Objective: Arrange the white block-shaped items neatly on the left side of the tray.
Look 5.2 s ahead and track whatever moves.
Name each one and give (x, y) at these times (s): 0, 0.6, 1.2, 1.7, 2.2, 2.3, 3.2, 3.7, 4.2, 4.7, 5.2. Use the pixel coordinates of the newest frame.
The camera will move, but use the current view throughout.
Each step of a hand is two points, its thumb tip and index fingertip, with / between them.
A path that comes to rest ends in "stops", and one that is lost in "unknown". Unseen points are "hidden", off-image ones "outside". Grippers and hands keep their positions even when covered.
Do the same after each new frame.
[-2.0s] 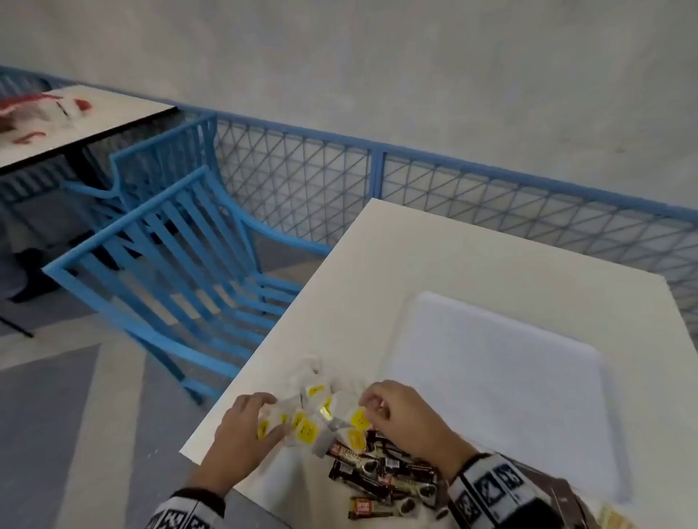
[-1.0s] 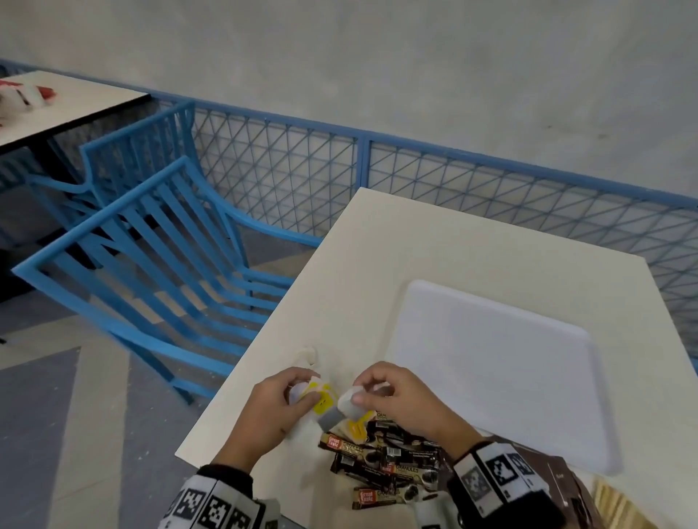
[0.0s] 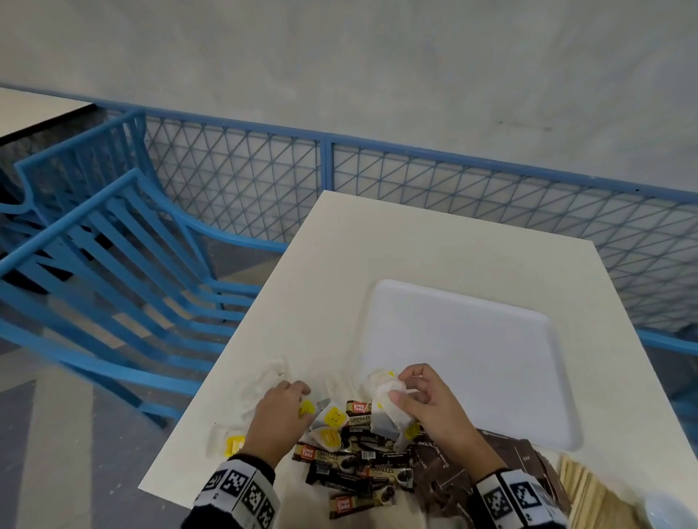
bunch of white tea bags: (388, 401) (361, 406) (377, 386) (413, 372) (429, 364) (428, 363) (404, 330) (340, 308) (341, 305) (352, 302) (352, 303)
white tea bag with yellow tag: hidden hidden hidden hidden hidden hidden (421, 319) (399, 279) (390, 280) (391, 271) (391, 271)
left hand: (313, 402)/(311, 386) (340, 375)/(349, 377) (402, 380)/(413, 367) (438, 370)/(439, 354) (450, 360)/(448, 343) (456, 360)/(442, 341) (421, 338)/(416, 338) (359, 310)/(361, 305) (357, 304)/(359, 302) (375, 300)/(373, 303) (380, 301)/(371, 305)
right hand: (391, 392)/(398, 383) (361, 395)/(354, 373) (383, 375)/(385, 364) (466, 357)/(450, 366) (471, 395)/(459, 384) (479, 396)/(472, 386) (423, 345)/(419, 335) (401, 294)/(409, 289) (392, 288)/(395, 289) (384, 283)/(382, 288) (391, 310)/(391, 309)

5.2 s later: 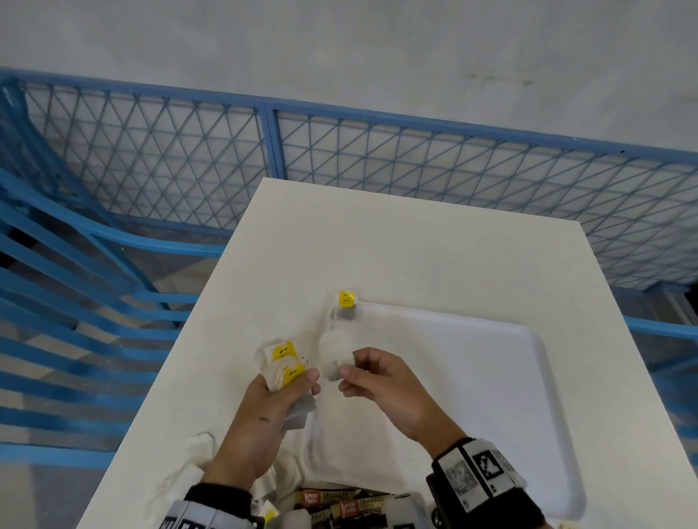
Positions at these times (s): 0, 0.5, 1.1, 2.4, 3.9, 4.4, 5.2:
bunch of white tea bags: (285, 376) (266, 387) (274, 380) (279, 396) (256, 375) (250, 376) (272, 377)
plain white tea bag: (335, 352) (372, 306) (366, 303) (360, 303) stops
white tea bag with yellow tag: hidden hidden hidden (303, 392) (339, 316) stops
white tea bag with yellow tag: hidden hidden hidden hidden (286, 402) (328, 374) (364, 316)
left hand: (323, 372)/(313, 371) (281, 365)/(290, 369) (286, 362)/(296, 365) (305, 402)/(301, 381) (277, 377)/(284, 369) (268, 377)/(275, 372) (286, 388)/(294, 374)
right hand: (342, 370)/(342, 371) (374, 319)/(378, 320) (372, 311)/(381, 312) (316, 405)/(317, 393) (304, 379)/(299, 382) (338, 397)/(331, 385) (370, 329)/(372, 328)

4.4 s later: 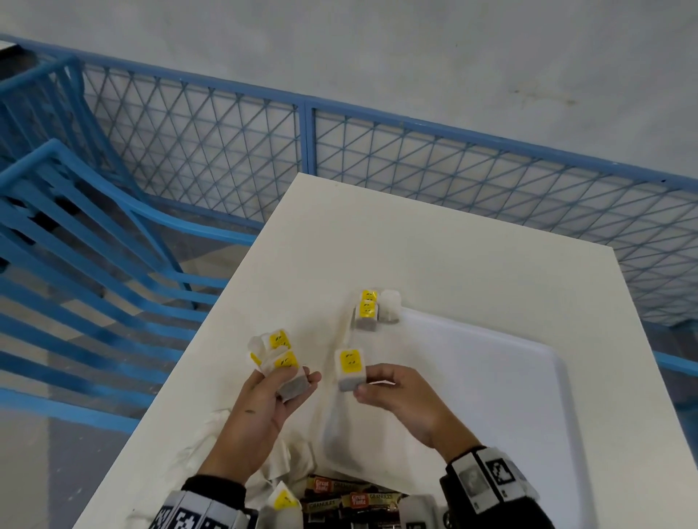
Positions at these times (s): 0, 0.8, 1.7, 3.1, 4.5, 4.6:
bunch of white tea bags: (278, 360) (299, 364) (314, 371) (288, 356) (273, 400) (272, 391)
white tea bag with yellow tag: (350, 368) (387, 317) stops
white tea bag with yellow tag: hidden hidden (332, 381) (364, 329) stops
white tea bag with yellow tag: hidden hidden hidden (303, 344) (377, 365) (389, 354)
left hand: (295, 363)/(302, 359) (311, 376)/(318, 364) (333, 387)/(333, 370) (300, 367)/(306, 355) (288, 402)/(297, 399) (288, 391)/(294, 391)
right hand: (359, 391)/(352, 379) (391, 331)/(394, 330) (331, 377)/(331, 379) (364, 340)/(381, 338) (379, 364)/(374, 366) (387, 356)/(382, 355)

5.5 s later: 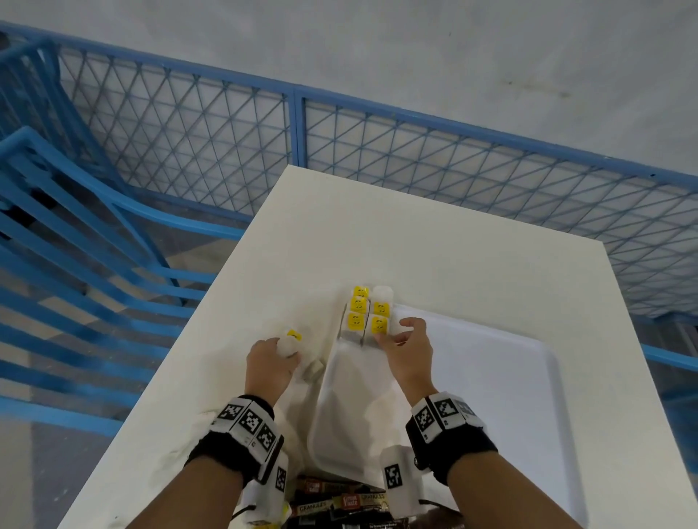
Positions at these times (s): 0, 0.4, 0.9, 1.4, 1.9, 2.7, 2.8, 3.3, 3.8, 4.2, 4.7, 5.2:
bunch of white tea bags: (288, 345) (281, 361) (281, 392) (238, 389) (268, 389) hidden hidden hidden hidden hidden hidden hidden
plain white tea bag: (313, 369) (316, 394) (320, 431) (345, 368) (347, 343) (346, 335) stops
white tea bag with yellow tag: hidden hidden hidden hidden hidden (330, 368) (342, 370) (381, 351) (374, 341) stops
plain white tea bag: hidden hidden hidden hidden hidden (314, 386) (321, 383) (349, 359) (347, 352) stops
white tea bag with yellow tag: (273, 506) (273, 506) (273, 506) (273, 506) (273, 506) (273, 506) (273, 506) (273, 506) (273, 506) (273, 506) (273, 506) (275, 491)
left hand: (298, 352)/(289, 353) (308, 369)/(295, 370) (308, 413)/(308, 399) (248, 393)/(250, 389) (281, 390)/(287, 383) (321, 387)/(313, 365) (327, 383)/(319, 367) (344, 365)/(344, 361) (341, 360)/(334, 349) (323, 352)/(319, 347) (190, 457)/(194, 453) (235, 484)/(236, 454)
right hand: (379, 332)/(399, 323) (348, 367)/(348, 356) (327, 417)/(310, 420) (352, 389)/(349, 380) (353, 354)/(356, 355) (330, 393)/(330, 392) (339, 393)/(341, 392) (384, 364)/(401, 356) (374, 349)/(396, 342) (380, 357)/(398, 352) (282, 454)/(285, 446) (271, 493)/(282, 489)

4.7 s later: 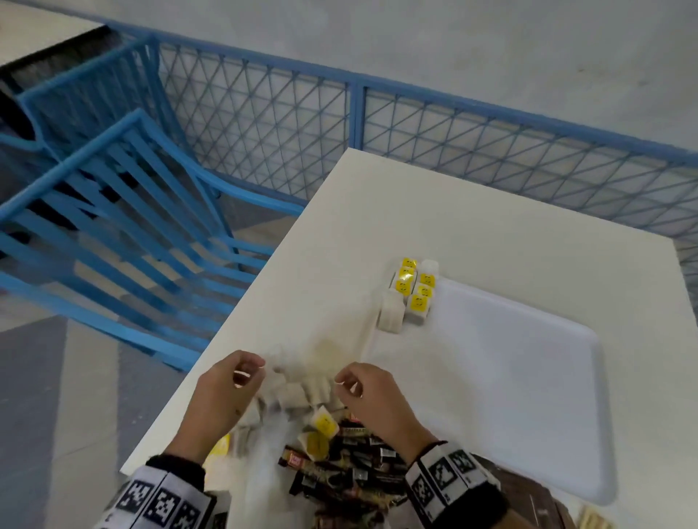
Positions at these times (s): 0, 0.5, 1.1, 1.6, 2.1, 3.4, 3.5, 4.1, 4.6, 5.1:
white tea bag with yellow tag: (324, 422) (327, 410) (334, 439) (383, 429) (394, 427) (392, 413) (390, 412) (372, 390) (370, 377) (370, 364)
white tea bag with orange-yellow tag: (314, 444) (314, 444) (324, 443) (331, 442) (324, 424) (351, 417) (353, 418) (355, 363) (359, 352) (353, 341)
left hand: (262, 371)/(267, 367) (293, 403)/(294, 381) (324, 408)/(328, 412) (332, 442)/(333, 441) (332, 432)/(335, 415) (342, 399)/(354, 381) (348, 404)/(351, 400) (354, 364)/(358, 357) (360, 348)/(380, 359) (364, 348)/(364, 360)
right hand: (334, 381)/(336, 378) (325, 409)/(332, 409) (332, 440)/(332, 437) (385, 422)/(388, 421) (398, 423)/(401, 420) (394, 408)/(397, 405) (391, 408)/(395, 404) (376, 384)/(380, 380) (370, 369)/(373, 371) (375, 357)/(373, 360)

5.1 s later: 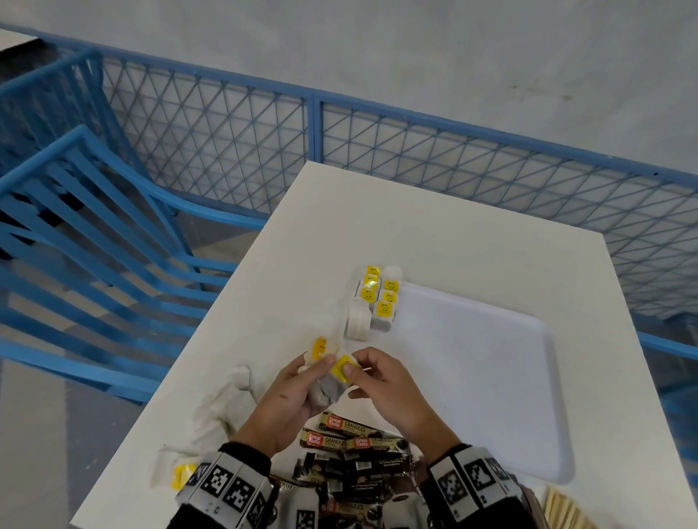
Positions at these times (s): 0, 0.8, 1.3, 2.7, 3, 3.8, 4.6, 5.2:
white tea bag with yellow tag: (339, 373) (383, 323) stops
white tea bag with orange-yellow tag: (321, 351) (302, 345) (312, 348) (302, 351) (298, 350) (323, 345) (381, 340) (378, 334)
plain white tea bag: hidden hidden hidden (353, 345) (354, 339) (356, 328) stops
plain white tea bag: hidden hidden hidden hidden hidden (306, 368) (333, 356) (354, 340)
left hand: (333, 358)/(333, 370) (312, 347)/(315, 352) (321, 349)/(324, 359) (311, 360)/(317, 360) (308, 360)/(314, 360) (333, 360)/(327, 359) (325, 356)/(329, 359) (348, 344)/(341, 346)
right hand: (344, 365)/(342, 369) (387, 335)/(388, 327) (387, 332)/(412, 319) (332, 350)/(355, 346) (355, 350)/(358, 349) (337, 337)/(338, 352) (379, 343)/(383, 344) (375, 337)/(391, 329)

